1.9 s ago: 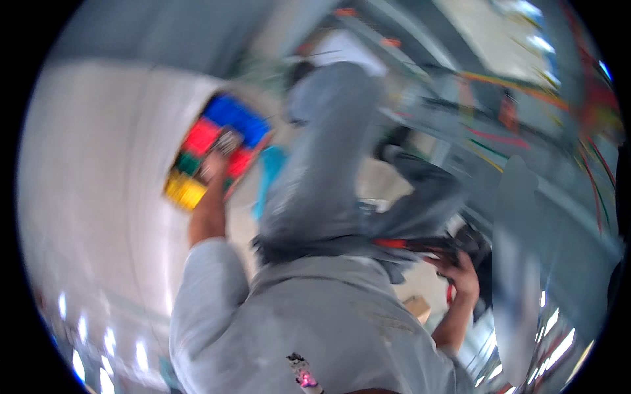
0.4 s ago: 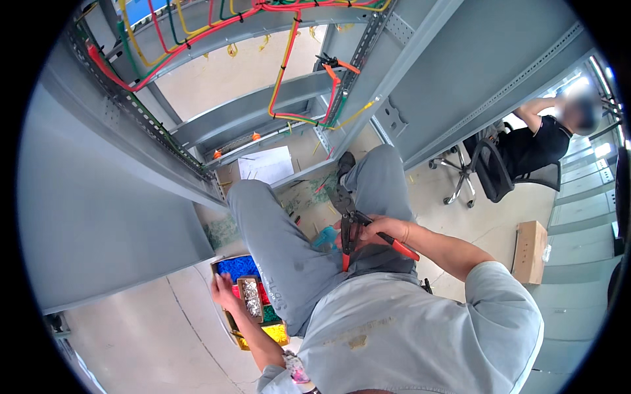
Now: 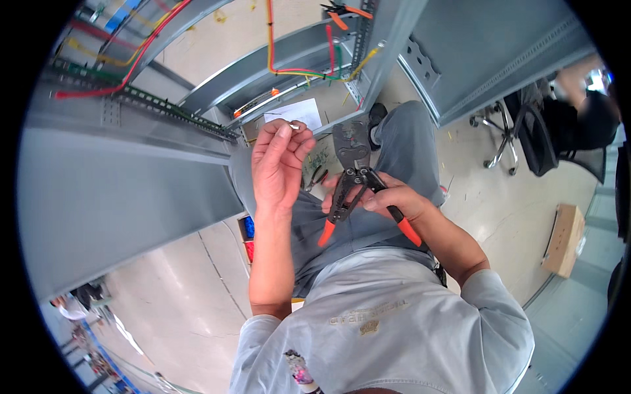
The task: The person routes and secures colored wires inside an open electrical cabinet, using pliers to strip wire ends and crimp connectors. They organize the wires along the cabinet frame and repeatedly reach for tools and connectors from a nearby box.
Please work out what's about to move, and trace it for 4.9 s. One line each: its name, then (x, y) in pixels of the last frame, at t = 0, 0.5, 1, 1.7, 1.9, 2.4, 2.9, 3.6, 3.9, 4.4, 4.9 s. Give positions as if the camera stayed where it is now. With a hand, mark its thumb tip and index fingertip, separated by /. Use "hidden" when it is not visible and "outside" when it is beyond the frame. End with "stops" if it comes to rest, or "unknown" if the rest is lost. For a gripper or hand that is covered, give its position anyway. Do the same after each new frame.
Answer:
black crimping pliers with red-orange handles: (357, 179) (363, 181) (362, 183) (365, 181) (366, 177) (403, 124) (400, 60) (403, 58) (399, 57) (401, 62) (401, 65)
small silver ring terminal: (294, 126) (346, 128) (345, 140) (346, 138) (347, 134) (353, 74) (356, 28) (353, 28) (353, 29) (354, 35) (355, 38)
red wire: (331, 51) (331, 51) (331, 51) (331, 51) (331, 51) (333, 53) (339, 58) (340, 57) (339, 57) (340, 64) (341, 66)
left hand: (281, 131)/(287, 126) (331, 128)/(339, 116) (321, 134)/(336, 123) (335, 136)/(344, 125) (336, 131)/(349, 121) (335, 39)/(337, 34) (344, 47)/(349, 44) (345, 50)/(344, 44) (344, 50)/(344, 42) (347, 53)/(346, 46) (350, 55)/(348, 48)
right hand: (373, 208)/(330, 183) (383, 207)/(335, 193) (379, 207)/(342, 205) (374, 204)/(349, 200) (375, 202)/(346, 193) (402, 144)/(383, 125) (397, 72)/(388, 65) (391, 66)/(394, 52) (393, 66)/(389, 62) (391, 68)/(395, 57) (390, 74)/(392, 58)

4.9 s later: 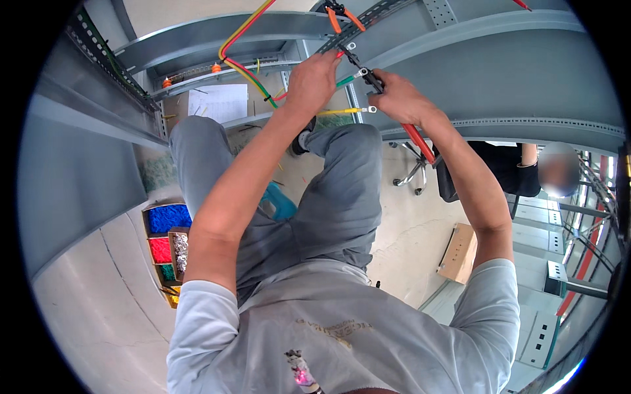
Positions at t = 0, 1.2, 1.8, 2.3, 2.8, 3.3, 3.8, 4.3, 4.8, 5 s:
black crimping pliers with red-orange handles: (384, 92) (347, 85) (344, 83) (358, 80) (357, 82) (358, 83) (356, 82) (323, 82) (386, 71) (398, 65)
small silver ring terminal: (350, 47) hidden hidden (333, 38) (330, 40) (329, 38) (327, 36) (335, 26) (342, 16) (342, 16)
red wire: (320, 69) (281, 69) (294, 60) (303, 60) (303, 62) (295, 67) (289, 65) (266, 63) (327, 50) (327, 50)
left hand: (338, 62)/(337, 53) (375, 111)/(373, 103) (303, 55)/(302, 45) (321, 49)/(320, 42) (316, 50)/(313, 40) (401, 138)/(401, 117) (398, 143)/(402, 126) (364, 117)/(358, 106) (388, 140)/(381, 111) (372, 146)/(369, 122)
right hand: (373, 98)/(374, 80) (338, 86)/(339, 75) (339, 87)/(345, 77) (351, 87)/(356, 69) (353, 87)/(356, 72) (350, 87)/(355, 73) (345, 85)/(350, 73) (319, 84)/(324, 72) (376, 66)/(394, 47) (388, 66)/(405, 45)

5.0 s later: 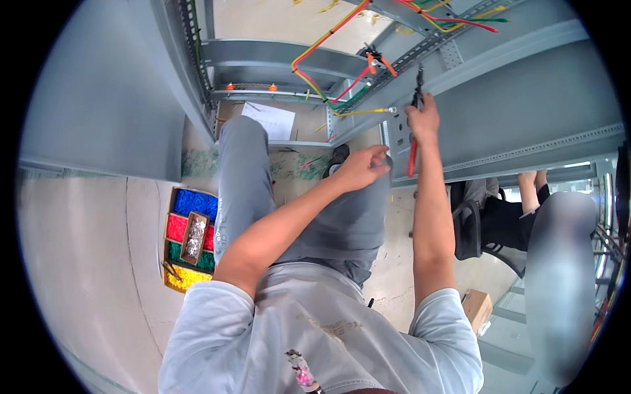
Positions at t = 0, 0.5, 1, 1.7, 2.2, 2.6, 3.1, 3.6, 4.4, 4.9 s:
black crimping pliers with red-orange handles: (417, 107) (401, 208) (322, 201) (313, 193) (326, 201) (351, 203) (353, 211) (352, 211) (357, 210) (361, 210)
small silver ring terminal: hidden hidden hidden hidden hidden (310, 133) (354, 162) (346, 165) (356, 166) (357, 166)
left hand: (386, 168)/(387, 149) (196, 233)/(195, 236) (207, 233)/(202, 244) (198, 237)/(195, 239) (201, 167)/(206, 167) (313, 138)/(312, 136) (347, 165)/(353, 161) (341, 165)/(348, 160) (348, 168)/(355, 159) (351, 164)/(354, 161)
right hand: (409, 106)/(425, 91) (408, 220)/(396, 195) (333, 216)/(311, 202) (317, 205)/(293, 196) (332, 216)/(305, 203) (362, 218)/(324, 198) (365, 235)/(318, 219) (364, 236)/(315, 218) (369, 234)/(322, 219) (374, 232)/(325, 222)

